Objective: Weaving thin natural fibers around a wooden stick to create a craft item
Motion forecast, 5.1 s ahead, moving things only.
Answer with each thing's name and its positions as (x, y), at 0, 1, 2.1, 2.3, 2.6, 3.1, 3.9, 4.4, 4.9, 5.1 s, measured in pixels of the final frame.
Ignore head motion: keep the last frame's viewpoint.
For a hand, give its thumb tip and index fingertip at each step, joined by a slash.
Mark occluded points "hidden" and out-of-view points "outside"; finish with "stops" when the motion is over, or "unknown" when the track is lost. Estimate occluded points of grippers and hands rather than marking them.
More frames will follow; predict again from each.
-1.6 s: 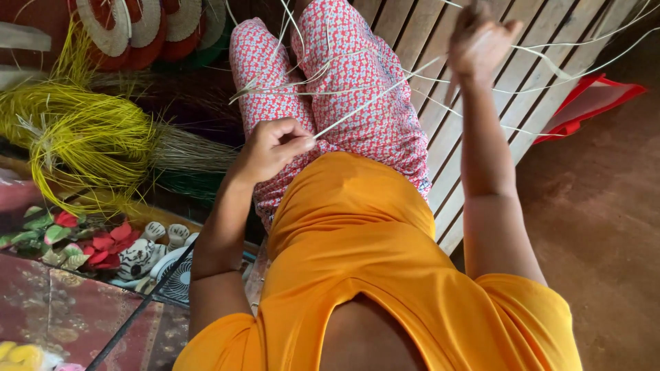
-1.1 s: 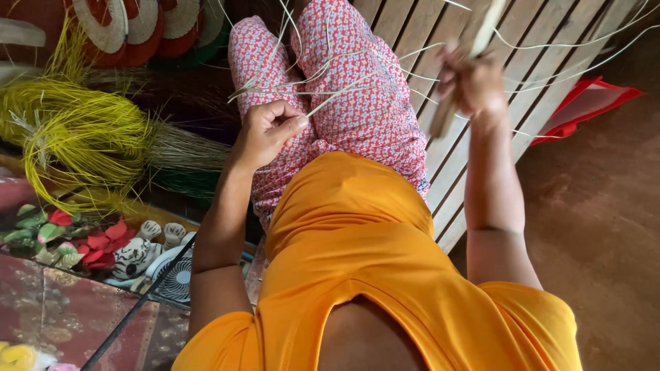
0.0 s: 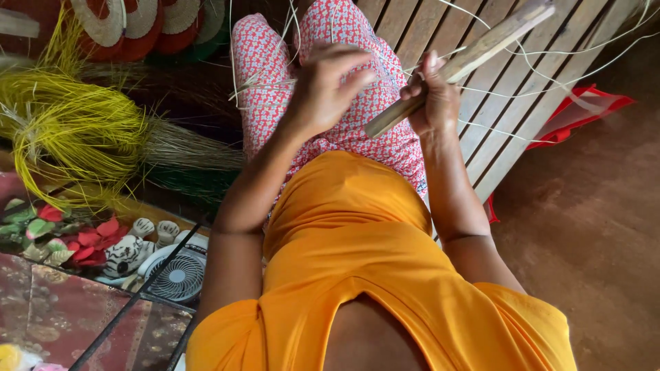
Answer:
flat wooden stick: (464, 64) (553, 76) (466, 57) (522, 56) (472, 58) (357, 54) (510, 61) (551, 54) (352, 63) (372, 50)
bunch of thin pale fibers: (387, 77) (355, 65) (400, 76) (389, 74) (363, 74) (331, 76) (365, 110) (336, 97) (328, 79) (344, 93)
left hand: (373, 74)/(372, 59) (266, 58)/(267, 66) (397, 74)/(400, 59) (366, 79)/(363, 84) (333, 84)/(327, 92) (345, 104)/(341, 107) (290, 144)/(278, 156) (217, 133)/(217, 138) (336, 105)/(330, 110) (344, 118)/(333, 127)
right hand: (429, 54)/(426, 63) (550, 51)/(560, 42) (433, 50)/(434, 67) (500, 32)/(492, 48) (449, 62)/(446, 77) (352, 67)/(363, 85) (532, 24)/(515, 43) (572, 22)/(558, 29) (337, 70)/(359, 94) (360, 46)/(370, 76)

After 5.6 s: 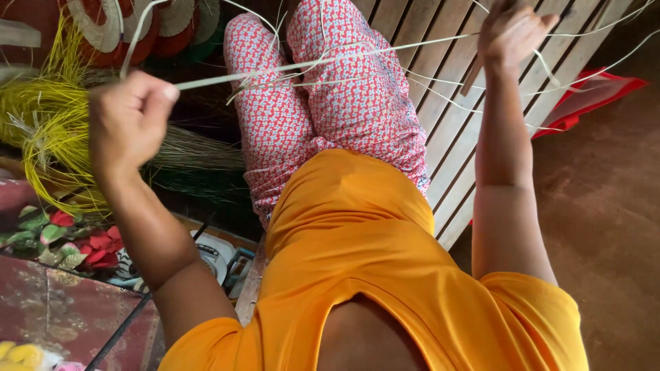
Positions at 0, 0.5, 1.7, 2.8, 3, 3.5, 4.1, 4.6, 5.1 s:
flat wooden stick: (493, 36) (373, 30) (520, 22) (441, 52) (406, 62) (326, 54) (414, 12) (529, 28) (414, 38)
bunch of thin pale fibers: (340, 59) (317, 63) (355, 109) (322, 68) (317, 73) (315, 77) (357, 98) (330, 67) (308, 77)
left hand: (170, 85)/(172, 96) (349, 70)/(351, 72) (271, 169)/(274, 167) (301, 76)/(303, 78) (283, 66)/(286, 66) (339, 102)/(335, 92) (339, 130)/(334, 136) (60, 148)/(62, 148) (250, 35)/(245, 23)
right hand: outside/(495, 24) (363, 22)/(371, 37) outside/(531, 18) (410, 80)/(398, 61) (377, 107)/(370, 91) (335, 84)/(351, 98) (404, 9)/(400, 36) (525, 26)/(507, 39) (417, 75)/(405, 74)

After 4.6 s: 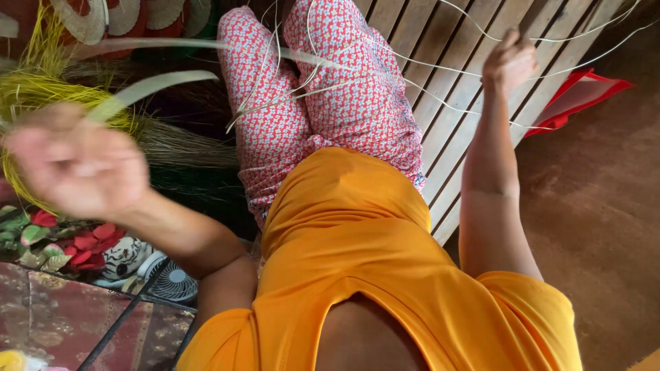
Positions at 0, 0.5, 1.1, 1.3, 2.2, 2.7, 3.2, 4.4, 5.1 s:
flat wooden stick: (521, 31) (412, 39) (355, 2) (373, 14) (364, 32) (483, 26) (546, 47) (389, 31) (252, 60)
bunch of thin pale fibers: (330, 67) (307, 77) (307, 71) (327, 78) (318, 66) (320, 55) (311, 79) (306, 91) (292, 68)
left hand: (49, 149)/(52, 149) (249, 34)/(243, 21) (293, 32)/(292, 32) (325, 55)/(325, 56) (338, 88)/(340, 85) (184, 66)/(162, 49) (195, 67)/(188, 66) (290, 109)/(287, 108) (306, 119)/(302, 109)
right hand: (518, 29)/(500, 42) (414, 76)/(402, 74) (524, 35)/(448, 6) (403, 21)/(393, 21) (345, 56)/(364, 85) (486, 3)/(472, 17) (538, 40)/(529, 26) (373, 43)/(360, 67) (287, 97)/(305, 95)

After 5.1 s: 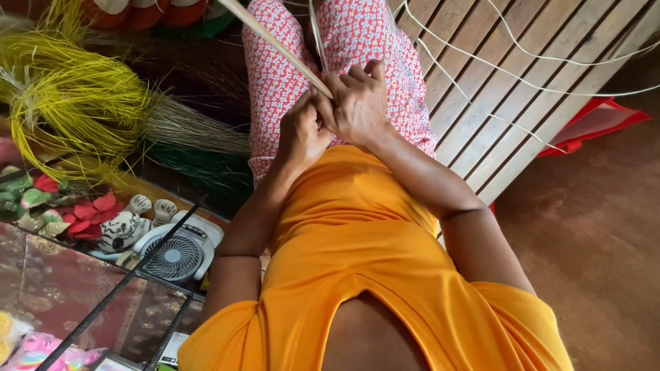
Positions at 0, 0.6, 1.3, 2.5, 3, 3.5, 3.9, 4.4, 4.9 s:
flat wooden stick: (284, 49) (457, 15) (307, 48) (442, 25) (409, 29) (416, 25) (435, 17) (456, 15) (441, 19)
bunch of thin pale fibers: (322, 62) (358, 100) (318, 54) (372, 68) (369, 73) (376, 69) (371, 62) (374, 90) (351, 84)
left hand: (328, 115)/(325, 104) (319, 129)/(308, 135) (323, 114)/(321, 113) (350, 93)/(348, 70) (393, 108)/(360, 108) (383, 97)/(363, 108) (388, 158)/(408, 112) (355, 116)/(346, 121) (296, 76)/(284, 55)
right hand: (314, 90)/(331, 91) (450, 3)/(447, 27) (317, 86)/(326, 86) (436, 36)/(433, 37) (387, 44)/(397, 74) (400, 27)/(405, 51) (421, 9)/(422, 37) (443, 3)/(442, 27) (426, 14)/(422, 30)

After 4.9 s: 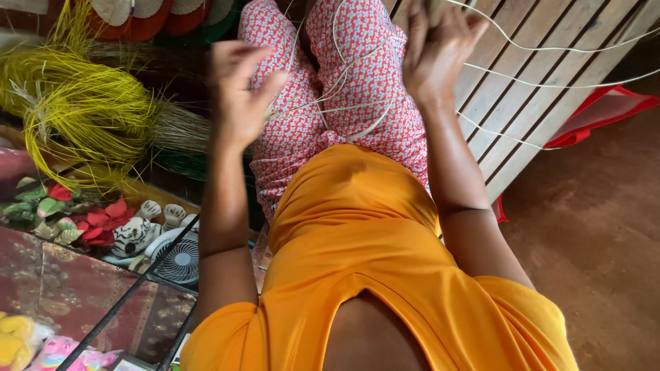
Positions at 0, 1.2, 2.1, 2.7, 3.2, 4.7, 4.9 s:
flat wooden stick: (433, 12) (506, 14) (377, 14) (502, 3) (375, 14) (362, 18) (388, 8)
bunch of thin pale fibers: (345, 82) (345, 44) (345, 75) (342, 51) (343, 46) (340, 53) (354, 69)
left hand: (289, 77)/(276, 56) (124, 74)/(142, 86) (351, 114)/(335, 131) (105, 52)/(133, 39) (353, 61)/(352, 63) (347, 75)/(338, 87) (348, 87)/(345, 100)
right hand: (417, 8)/(415, 24) (498, 5)/outside (361, 26)/(364, 49) outside/(485, 8) (365, 20)/(372, 34) (348, 27)/(359, 50) (373, 11)/(372, 22)

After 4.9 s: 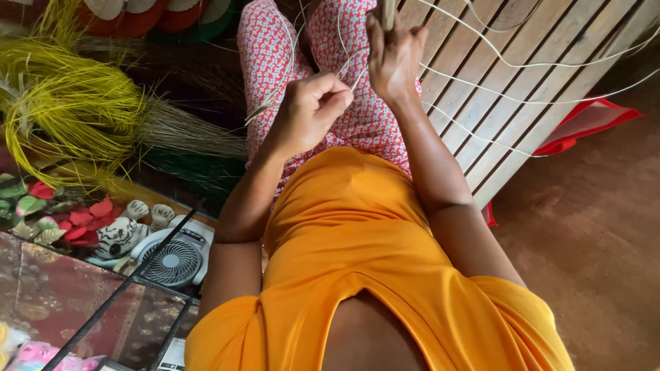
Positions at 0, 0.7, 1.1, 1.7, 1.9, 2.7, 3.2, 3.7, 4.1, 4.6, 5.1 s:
flat wooden stick: (387, 15) (441, 14) (376, 22) (454, 11) (486, 13) (424, 21) (414, 25) (377, 39) (357, 36) (321, 41) (355, 22)
bunch of thin pale fibers: (353, 74) (334, 66) (341, 49) (361, 92) (354, 82) (326, 76) (326, 71) (329, 80) (333, 86) (331, 80) (342, 80)
left hand: (348, 92)/(344, 105) (129, 29)/(88, 21) (355, 74)/(359, 78) (329, 122)/(328, 127) (281, 117)/(282, 125) (276, 107)/(273, 110) (309, 96)/(304, 107) (318, 99)/(315, 105) (325, 98)/(321, 103) (337, 99)/(334, 101) (334, 96)/(330, 105)
right hand: (373, 18)/(370, 29) (435, 2)/(432, 24) (368, 33)/(368, 41) (451, 3)/(444, 18) outside/(476, 19) (411, 23)/(401, 44) (394, 32)/(377, 52) (362, 69)/(346, 71) (345, 65)/(345, 84) (327, 74)/(347, 83) (349, 45)/(356, 72)

